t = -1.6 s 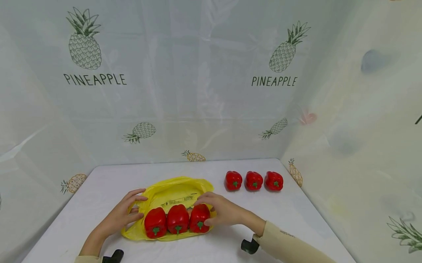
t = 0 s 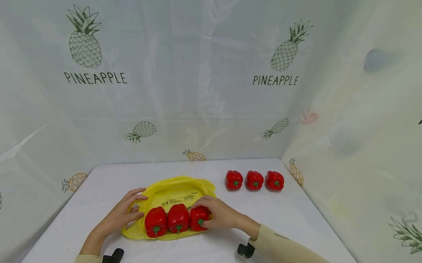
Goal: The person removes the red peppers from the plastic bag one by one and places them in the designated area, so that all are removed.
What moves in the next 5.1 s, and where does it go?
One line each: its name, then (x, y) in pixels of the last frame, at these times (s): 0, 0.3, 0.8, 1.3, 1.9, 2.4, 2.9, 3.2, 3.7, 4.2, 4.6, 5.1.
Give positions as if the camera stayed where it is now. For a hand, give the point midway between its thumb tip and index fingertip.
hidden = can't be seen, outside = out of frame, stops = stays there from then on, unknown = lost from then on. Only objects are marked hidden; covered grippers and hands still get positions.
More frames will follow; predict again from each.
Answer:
red bell pepper: (200, 218) (200, 218) (202, 211) (210, 200) (225, 192) (235, 192) (240, 194) (240, 196) (242, 201) (243, 204) stops
right hand: (196, 221) (196, 221) (199, 213) (208, 201) (224, 193) (235, 193) (240, 196) (240, 197) (242, 203) (242, 206) stops

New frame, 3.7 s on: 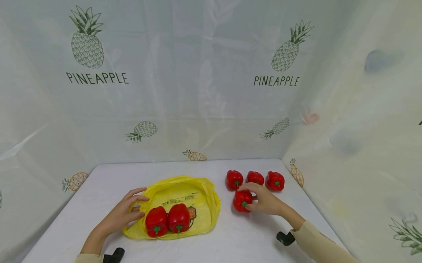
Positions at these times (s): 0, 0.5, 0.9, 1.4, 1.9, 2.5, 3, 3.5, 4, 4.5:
right hand: (243, 203) (243, 206) (243, 207) (245, 205) (241, 195) (225, 189) (209, 194) (196, 202) (186, 209) (181, 216)

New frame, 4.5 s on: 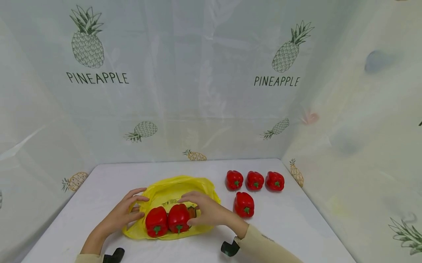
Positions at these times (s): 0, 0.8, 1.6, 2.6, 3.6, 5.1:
red bell pepper: (179, 218) (179, 218) (181, 216) (219, 192) (262, 190) (264, 201)
right hand: (181, 216) (178, 224) (180, 221) (219, 195) (264, 192) (267, 203)

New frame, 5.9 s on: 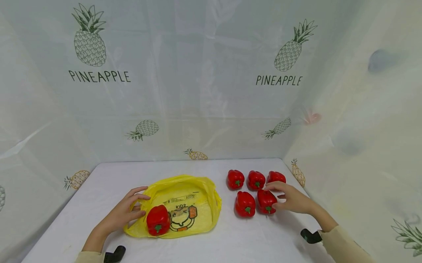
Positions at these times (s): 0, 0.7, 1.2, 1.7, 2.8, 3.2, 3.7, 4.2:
red bell pepper: (158, 221) (158, 221) (158, 221) (158, 221) (158, 220) (158, 221) (160, 220) (171, 210)
right hand: (271, 201) (245, 188) (212, 190) (183, 199) (155, 223) (155, 226) (156, 224) (168, 213)

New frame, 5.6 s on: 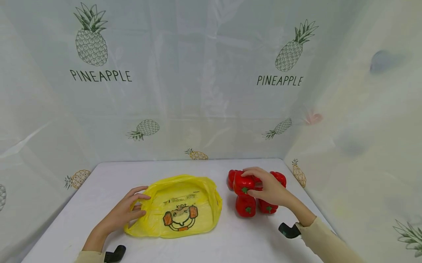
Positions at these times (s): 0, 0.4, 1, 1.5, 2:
red bell pepper: (245, 183) (264, 185) (284, 186) (288, 195) (288, 200)
right hand: (246, 187) (267, 188) (287, 190) (291, 196) (291, 202)

